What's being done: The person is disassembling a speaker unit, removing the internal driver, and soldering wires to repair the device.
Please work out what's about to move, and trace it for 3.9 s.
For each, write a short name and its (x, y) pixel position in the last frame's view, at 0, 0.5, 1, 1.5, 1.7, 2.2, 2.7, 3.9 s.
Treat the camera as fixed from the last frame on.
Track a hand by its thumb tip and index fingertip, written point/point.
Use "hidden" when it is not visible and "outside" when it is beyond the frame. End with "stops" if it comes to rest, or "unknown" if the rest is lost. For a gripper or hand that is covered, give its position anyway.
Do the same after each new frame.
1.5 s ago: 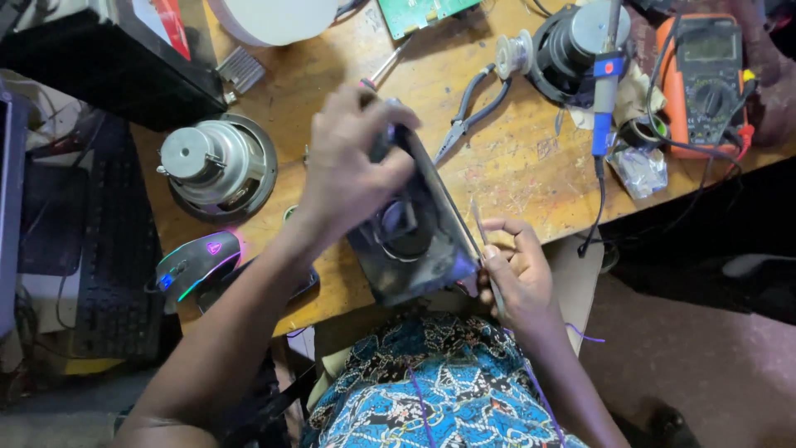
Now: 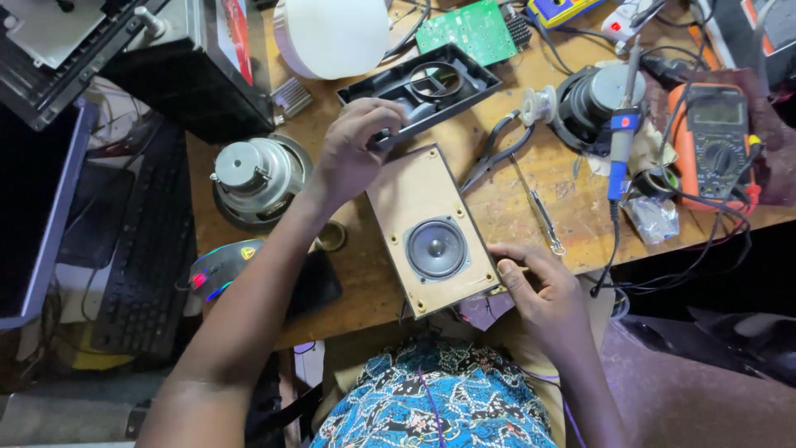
black plastic speaker front cover: (419, 95) (412, 90) (396, 95) stops
wooden speaker box: (430, 229) (430, 229) (460, 229) (443, 226) (441, 223) (430, 223) (438, 230) (436, 213)
small square-framed speaker driver: (437, 249) (437, 249) (452, 252) (459, 249) (459, 245) (440, 241) stops
silver knife: (541, 214) (543, 205) (543, 193) (527, 184) stops
pink and black screwdriver: (373, 151) (373, 151) (373, 151) (373, 151) (373, 151) (373, 151) (373, 151) (525, 143)
left hand: (401, 141)/(399, 136) (367, 157)/(395, 133) (430, 236)/(430, 191) (441, 222)/(445, 177) (466, 232)/(460, 182) (453, 234)/(460, 193) (361, 162)/(352, 166) (487, 156)/(495, 105)
right hand: (502, 262)/(491, 249) (555, 230)/(550, 207) (534, 223)/(536, 199) (488, 242)/(480, 212) (490, 241)/(477, 213) (473, 246)/(470, 215) (498, 242)/(476, 213) (488, 177)/(483, 165)

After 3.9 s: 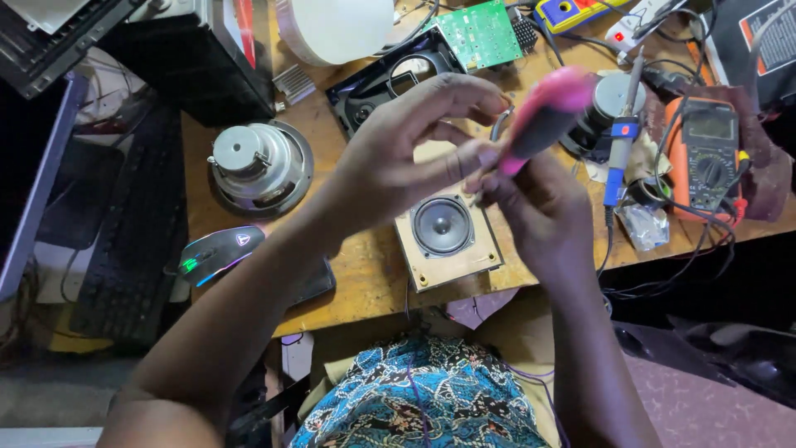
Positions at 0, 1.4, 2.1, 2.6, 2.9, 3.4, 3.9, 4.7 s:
pink and black screwdriver: (522, 147) (481, 159) (486, 140) (470, 142) (462, 144) (461, 145) (483, 151) (470, 139)
left hand: (491, 157)/(502, 106) (466, 200)/(466, 197) (468, 189)/(482, 190) (468, 193)/(461, 199) (470, 192)/(453, 199) (455, 189)/(466, 192) (445, 201)/(449, 200) (446, 199)/(442, 199)
right hand: (488, 178)/(483, 167) (499, 158)/(488, 118) (454, 121)/(478, 109) unknown

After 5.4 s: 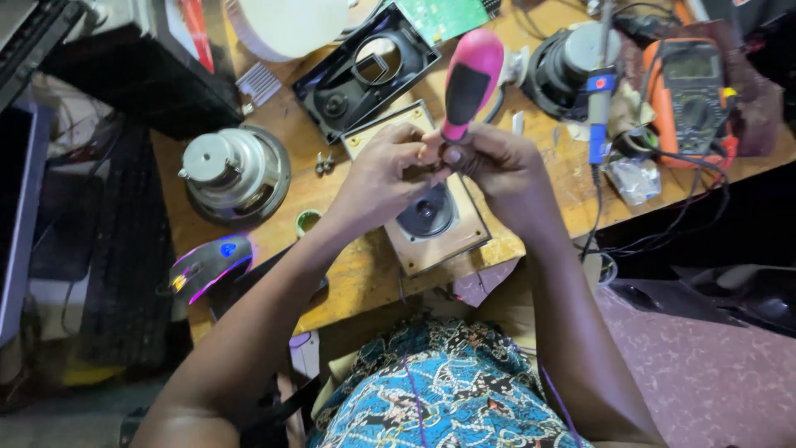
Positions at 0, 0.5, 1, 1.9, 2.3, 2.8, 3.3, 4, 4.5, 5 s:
pink and black screwdriver: (459, 115) (648, 152) (534, 179) (415, 211) (383, 236) (395, 214) (375, 233) (433, 193) (423, 189) (421, 203)
left hand: (437, 184)/(424, 177) (500, 169)/(501, 168) (402, 204)/(426, 195) (421, 247)/(426, 237) (420, 256)/(419, 246) (419, 249)/(427, 239) (415, 248)/(426, 218) (408, 244)/(440, 234) (427, 244)/(424, 246) (412, 229)/(399, 243)
right hand: (441, 150)/(436, 152) (597, 186)/(588, 173) (491, 206)/(498, 179) (402, 245)/(415, 198) (417, 247)/(391, 217) (437, 204)/(402, 207) (409, 216)/(379, 237) (386, 209)/(402, 186) (419, 210)/(413, 199) (395, 234)/(402, 207)

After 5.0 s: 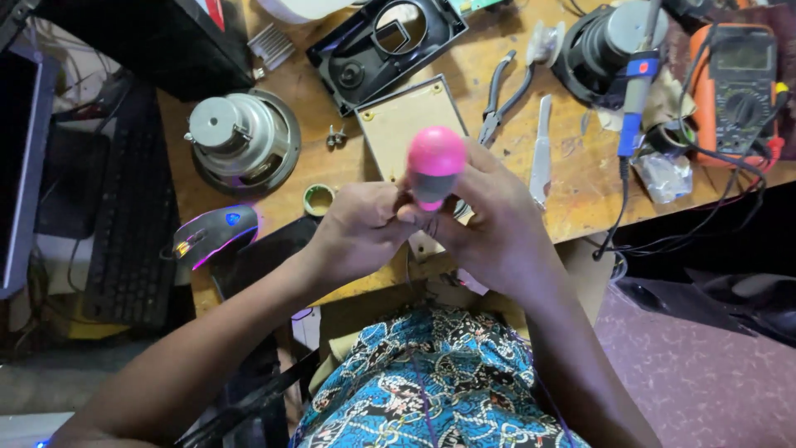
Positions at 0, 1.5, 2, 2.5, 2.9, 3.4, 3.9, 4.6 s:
small square-framed speaker driver: (445, 192) (445, 192) (445, 192) (445, 192) (439, 190) (439, 189) (411, 201) (403, 174)
pink and black screwdriver: (432, 187) (430, 182) (587, 172) (590, 175) (575, 168) stops
left hand: (420, 213)/(405, 227) (420, 225)/(430, 218) (476, 184)/(473, 189) (464, 148)/(465, 142) (427, 236)/(434, 161) (430, 234)/(426, 152) (394, 186)/(397, 173) (390, 169)/(393, 159)
right hand: (402, 219)/(411, 190) (417, 210)/(420, 190) (584, 200)/(592, 174) (577, 200)/(582, 171) (476, 162)/(461, 156) (473, 147)/(453, 153) (505, 199)/(485, 189) (475, 226)/(468, 201)

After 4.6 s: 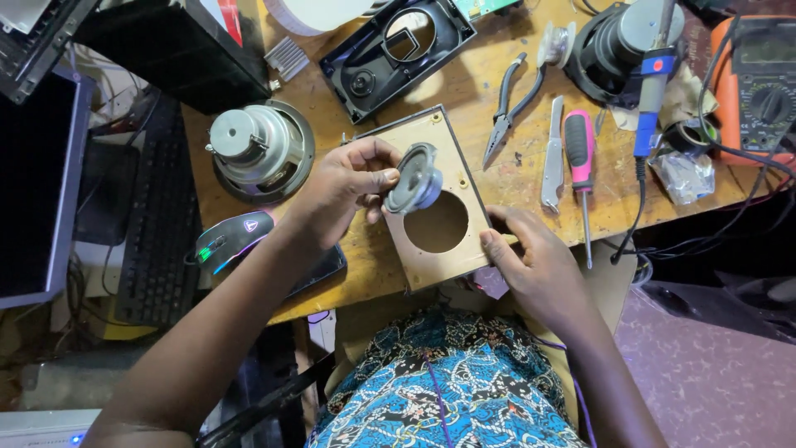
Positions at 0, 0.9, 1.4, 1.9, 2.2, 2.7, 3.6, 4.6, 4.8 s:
wooden speaker box: (425, 199) (434, 192) (436, 213) (442, 224) stops
small square-framed speaker driver: (413, 179) (421, 181) (408, 165) (397, 173) (397, 172) (421, 177) (424, 180) stops
thin speaker wire: hidden hidden (441, 182) (456, 196) (460, 236) (454, 215) (454, 215) (423, 227) (426, 224)
left hand: (399, 175)/(403, 165) (414, 165)/(421, 151) (400, 160)/(406, 145) (393, 149)/(435, 143) (385, 127)/(427, 153) (442, 149)/(433, 142) (414, 210)/(427, 170) (417, 212)/(429, 182) (424, 215)/(431, 181)
right hand: (485, 230)/(478, 205) (455, 211)/(445, 191) (461, 171)/(445, 176) (471, 169)/(458, 164) (482, 197)/(470, 176) (664, 145)/(667, 123) (555, 194)/(539, 180) (429, 222)/(438, 217) (418, 223)/(445, 231)

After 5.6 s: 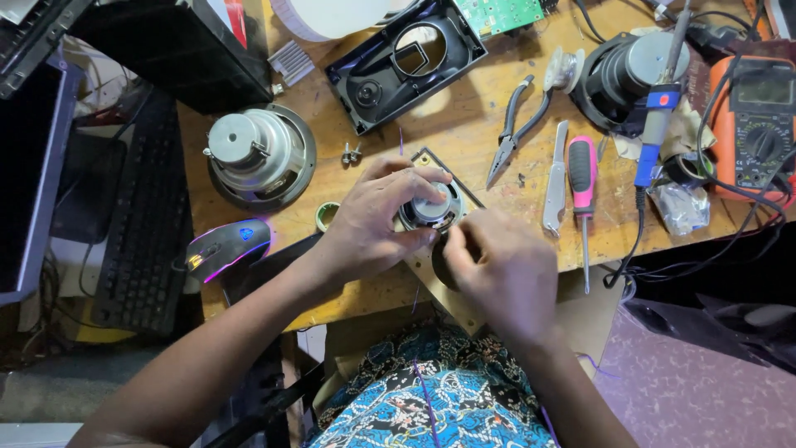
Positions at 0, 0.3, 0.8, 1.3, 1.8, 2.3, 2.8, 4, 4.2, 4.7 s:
small square-framed speaker driver: (430, 203) (432, 203) (429, 201) (430, 203) (430, 203) (432, 204) (463, 130) (470, 133) stops
thin speaker wire: (445, 231) (442, 233) (437, 236) (437, 238) (456, 246) (474, 254) (491, 262) (493, 248) (493, 253) (473, 268)
left hand: (434, 235)/(439, 203) (435, 234)/(438, 203) (431, 232)/(442, 201) (431, 231)/(439, 202) (429, 229)/(441, 202) (432, 229)/(441, 201) (458, 133)/(464, 104) (526, 232)/(530, 221) (526, 239)/(530, 228) (505, 271)/(509, 246)
right hand: (451, 230)/(454, 234) (447, 230)/(454, 237) (439, 245)/(448, 240) (443, 245)/(448, 235) (443, 232)/(450, 243) (481, 215)/(481, 234) (553, 255)/(568, 208) (544, 237)/(553, 227) (534, 236)/(553, 229) (514, 260)/(517, 250)

